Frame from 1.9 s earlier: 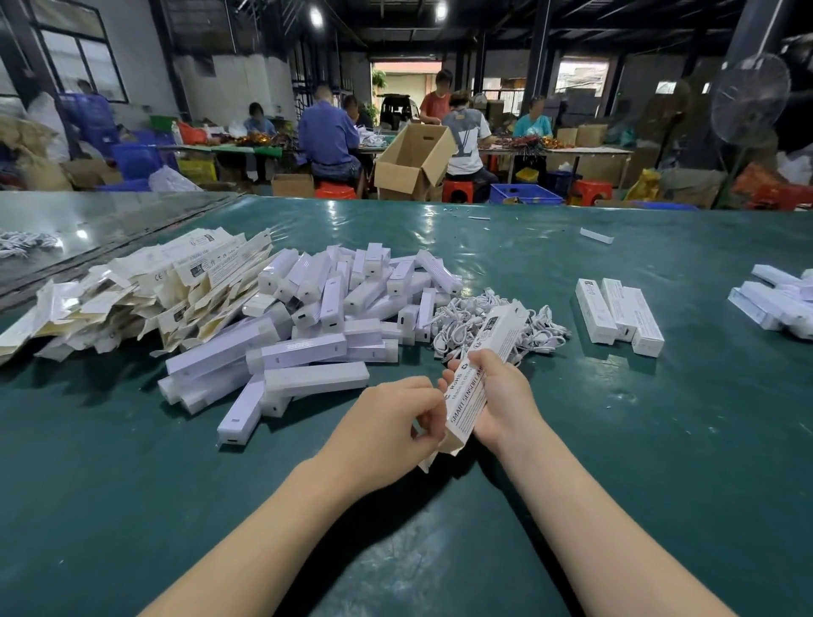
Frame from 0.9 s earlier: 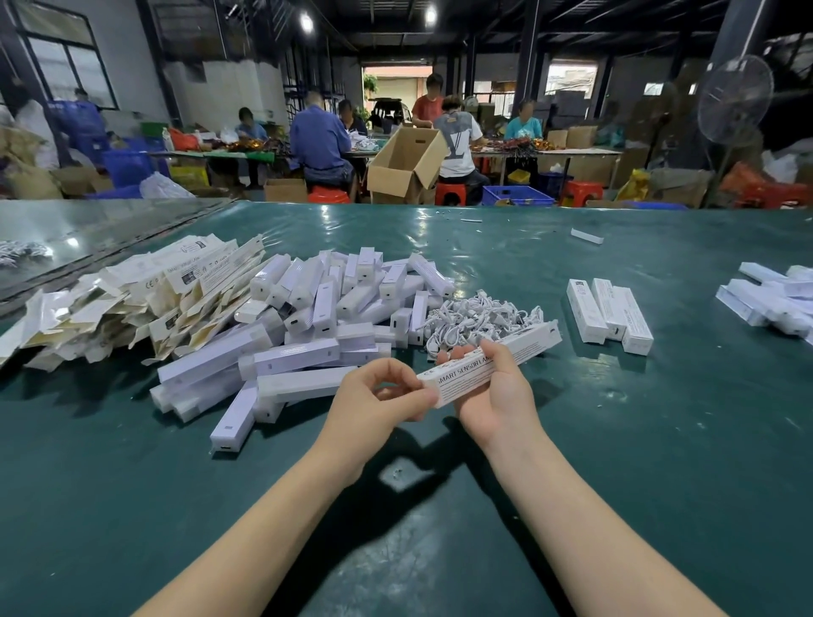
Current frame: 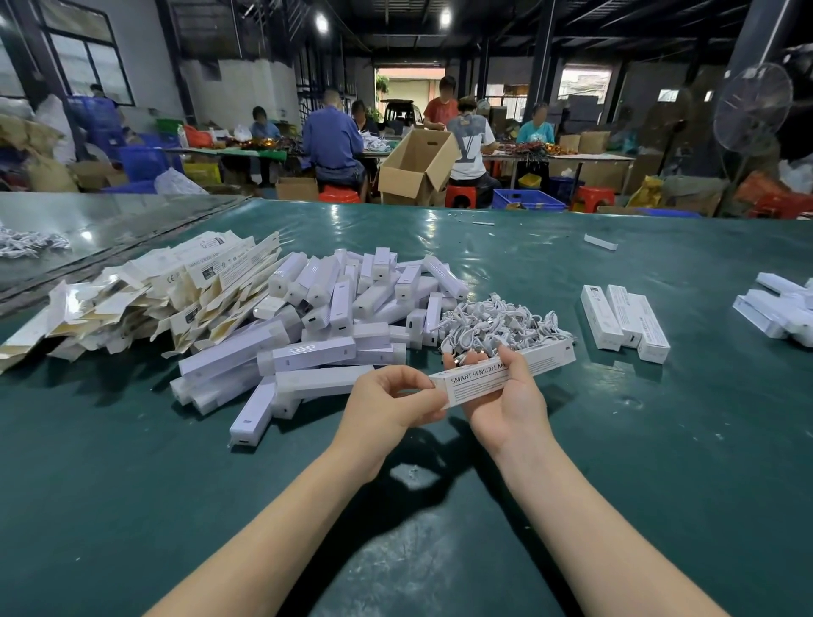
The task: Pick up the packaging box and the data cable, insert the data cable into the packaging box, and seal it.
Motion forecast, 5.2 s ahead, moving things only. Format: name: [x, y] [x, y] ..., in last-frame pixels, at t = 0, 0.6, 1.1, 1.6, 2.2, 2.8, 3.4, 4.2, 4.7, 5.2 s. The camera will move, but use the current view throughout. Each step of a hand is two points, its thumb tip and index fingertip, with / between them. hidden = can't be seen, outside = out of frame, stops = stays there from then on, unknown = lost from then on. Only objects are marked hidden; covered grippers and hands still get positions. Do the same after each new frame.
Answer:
white printed packaging box: [502, 371] [555, 358] [469, 335] [478, 365] [482, 376] [478, 372] [428, 388] [396, 483] [431, 437] [370, 465]
white bar lamp: [323, 382] [323, 382] [330, 380] [375, 334] [362, 354] [381, 341] hidden hidden hidden hidden
coiled white data cable: hidden hidden hidden hidden hidden hidden hidden [484, 385] [473, 394] [463, 376]
left hand: [441, 399]/[433, 398] [464, 399]/[489, 347] [332, 388]/[337, 354] [374, 335]/[379, 333] [360, 363]/[367, 337] [386, 342]/[365, 318] [403, 345]/[385, 330] [412, 425]/[419, 390] [405, 378]/[390, 363] [422, 408]/[421, 376]
right hand: [485, 341]/[486, 344] [534, 334]/[541, 351] [473, 347]/[488, 336] [456, 373]/[465, 359] [459, 382]/[476, 380] [431, 364]/[474, 374] [398, 359]/[413, 373] [484, 372]/[484, 375] [464, 386]/[461, 384] [453, 379]/[463, 378]

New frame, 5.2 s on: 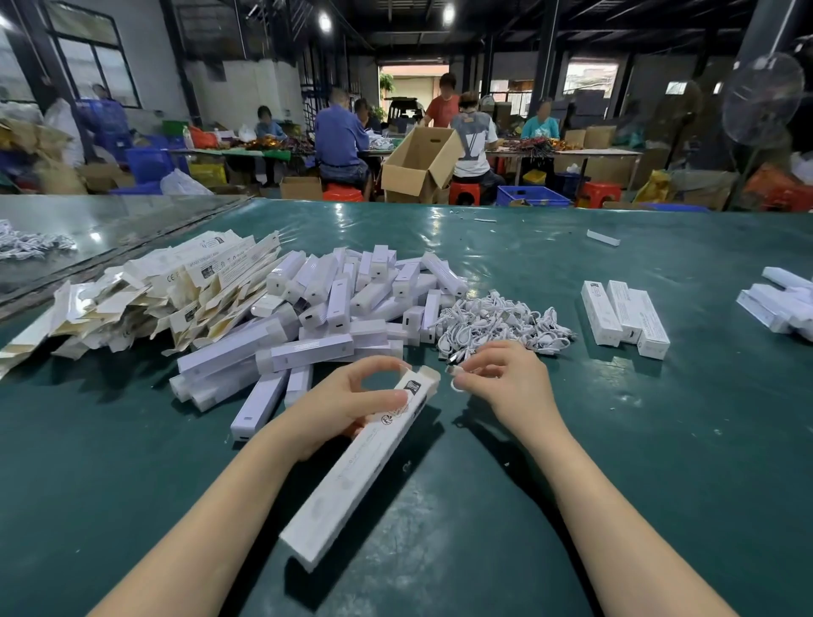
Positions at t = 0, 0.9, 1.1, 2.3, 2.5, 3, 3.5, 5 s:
white printed packaging box: [365, 461] [341, 461] [341, 465] [351, 469] stops
coiled white data cable: [459, 373] [428, 374] [427, 383] [434, 360] [436, 358] hidden hidden hidden
left hand: [416, 404]/[416, 373] [397, 413]/[403, 380] [400, 418]/[406, 385] [402, 411]/[409, 382] [402, 408]/[409, 379] [403, 413]/[409, 381] [405, 421]/[419, 387] [406, 376]/[402, 354]
right hand: [449, 375]/[458, 374] [436, 386]/[431, 378] [421, 385]/[417, 382] [414, 377]/[418, 356] [417, 373]/[429, 344] [416, 379]/[426, 378] [421, 400]/[425, 386] [409, 386]/[412, 382]

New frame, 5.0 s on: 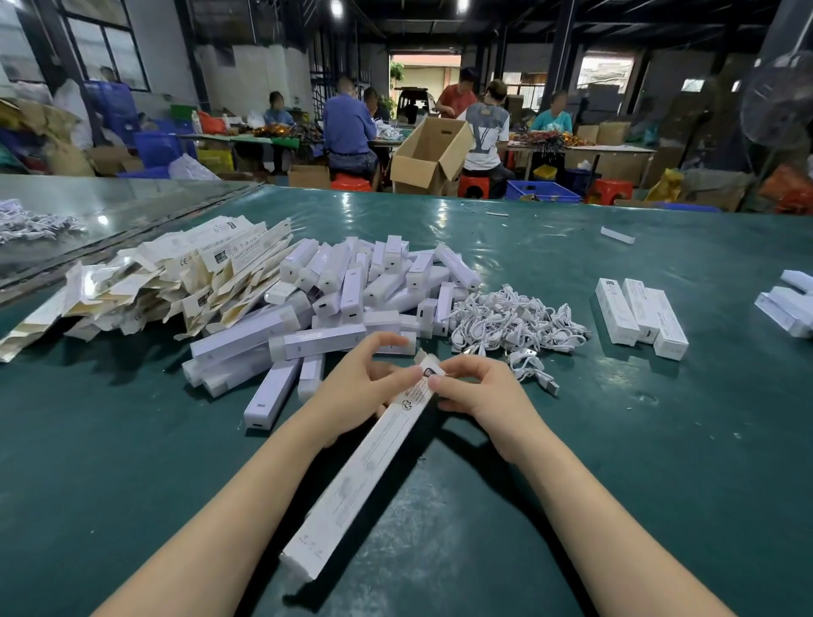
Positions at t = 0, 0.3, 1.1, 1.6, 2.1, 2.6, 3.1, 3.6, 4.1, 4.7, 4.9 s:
white printed packaging box: [365, 461] [429, 377] [493, 353] [500, 354] [502, 358] [502, 361] [497, 356] [487, 350] [466, 364] [469, 375] [467, 375]
left hand: [422, 368]/[417, 346] [403, 358]/[418, 369] [416, 359]/[421, 350] [411, 344]/[431, 331] [420, 348]/[436, 341] [428, 354]/[442, 351] [421, 349]/[424, 348] [404, 353]/[411, 354] [428, 362]/[443, 388] [454, 405]/[460, 380] [457, 411]/[458, 384]
right hand: [424, 378]/[428, 375] [504, 345]/[512, 344] [558, 325]/[568, 357] [545, 347]/[564, 356] [546, 351]/[564, 358] [544, 351]/[562, 357] [534, 347]/[548, 352] [532, 331]/[550, 331] [520, 322]/[517, 315] [519, 327]/[528, 295] [518, 336]/[507, 302]

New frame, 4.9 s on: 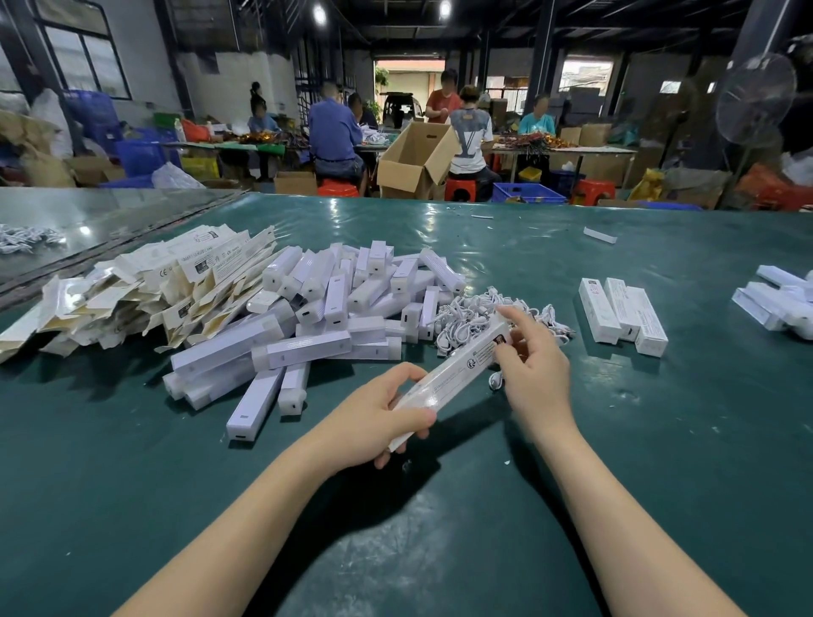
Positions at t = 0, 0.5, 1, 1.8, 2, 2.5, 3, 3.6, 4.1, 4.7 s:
white printed packaging box: [451, 379] [450, 384] [450, 383] [455, 388] [447, 381] [446, 354] [425, 321] [453, 281] [595, 316] [598, 307]
left hand: [441, 416]/[442, 388] [440, 416]/[443, 389] [439, 418]/[450, 403] [448, 424]/[453, 399] [441, 414]/[444, 390] [441, 392]/[434, 357] [436, 392]/[425, 367] [374, 347]/[359, 328] [388, 352]/[376, 332] [376, 353]/[383, 337]
right hand: [501, 339]/[489, 305] [507, 327]/[510, 331] [508, 326]/[503, 320] [504, 335]/[508, 328] [485, 333]/[493, 313] [459, 334]/[483, 313] [420, 353]/[425, 330] [485, 341]/[495, 333] [604, 346]/[606, 335] [528, 349]/[525, 328]

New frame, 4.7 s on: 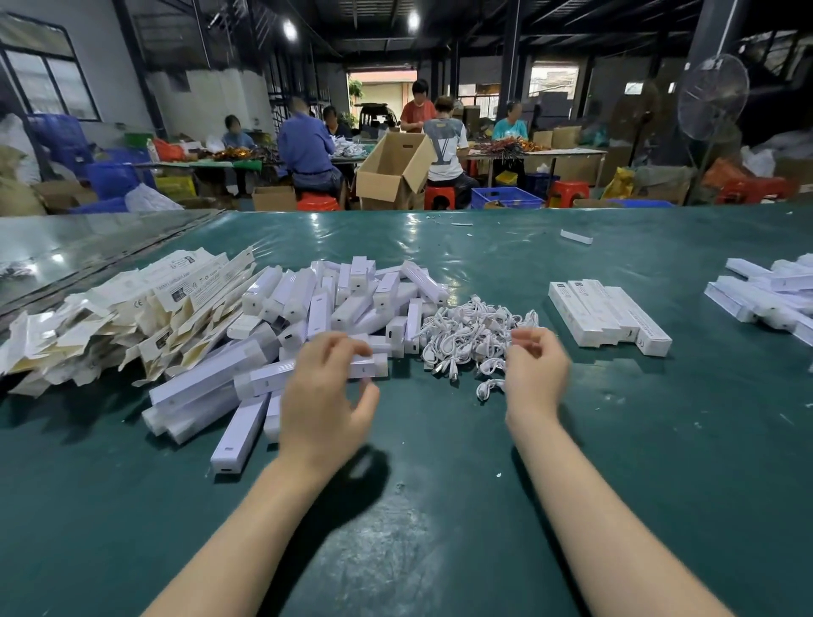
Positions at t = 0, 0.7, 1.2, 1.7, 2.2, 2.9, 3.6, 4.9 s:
white printed packaging box: hidden [207, 307] [191, 262] [478, 361] [483, 358] [483, 349] [488, 352] [491, 353]
left hand: [362, 373]/[368, 357] [228, 334]/[236, 330] [151, 273]/[143, 260] [443, 406]/[442, 392] [419, 396]/[406, 383] [388, 369]/[386, 354] [377, 360]/[380, 353] [414, 386]/[412, 345]
right hand: [513, 357]/[509, 336] [470, 377]/[461, 373] [467, 373]/[455, 369] [452, 349]/[459, 366] [465, 350]/[461, 354] [446, 359]/[427, 343] [449, 364]/[450, 338] [435, 364]/[444, 340]

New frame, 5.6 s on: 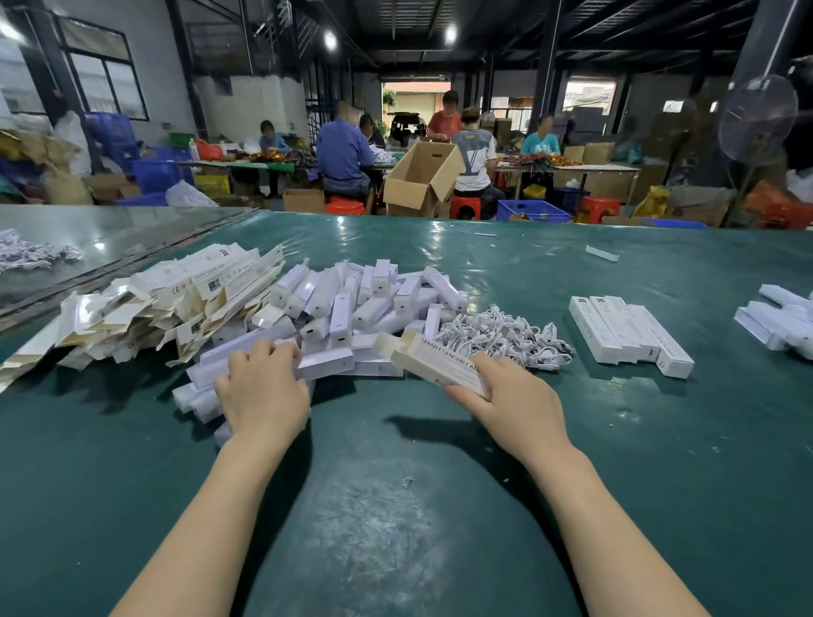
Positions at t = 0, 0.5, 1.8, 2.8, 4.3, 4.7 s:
white printed packaging box: [451, 369] [458, 374] [462, 395] [434, 384] [394, 490] [374, 482]
white bar lamp: [313, 365] [340, 331] [359, 358] hidden hidden hidden
coiled white data cable: hidden hidden hidden hidden [453, 371] [450, 401]
left hand: [295, 370]/[291, 346] [339, 330]/[343, 326] [339, 330]/[336, 334] [426, 378]/[402, 362] [427, 425]/[430, 397] [427, 432]/[437, 398]
right hand: [446, 378]/[470, 372] [470, 355]/[495, 398] [452, 364]/[478, 417] [432, 360]/[463, 405] [440, 381]/[443, 367] [440, 400]/[435, 400]

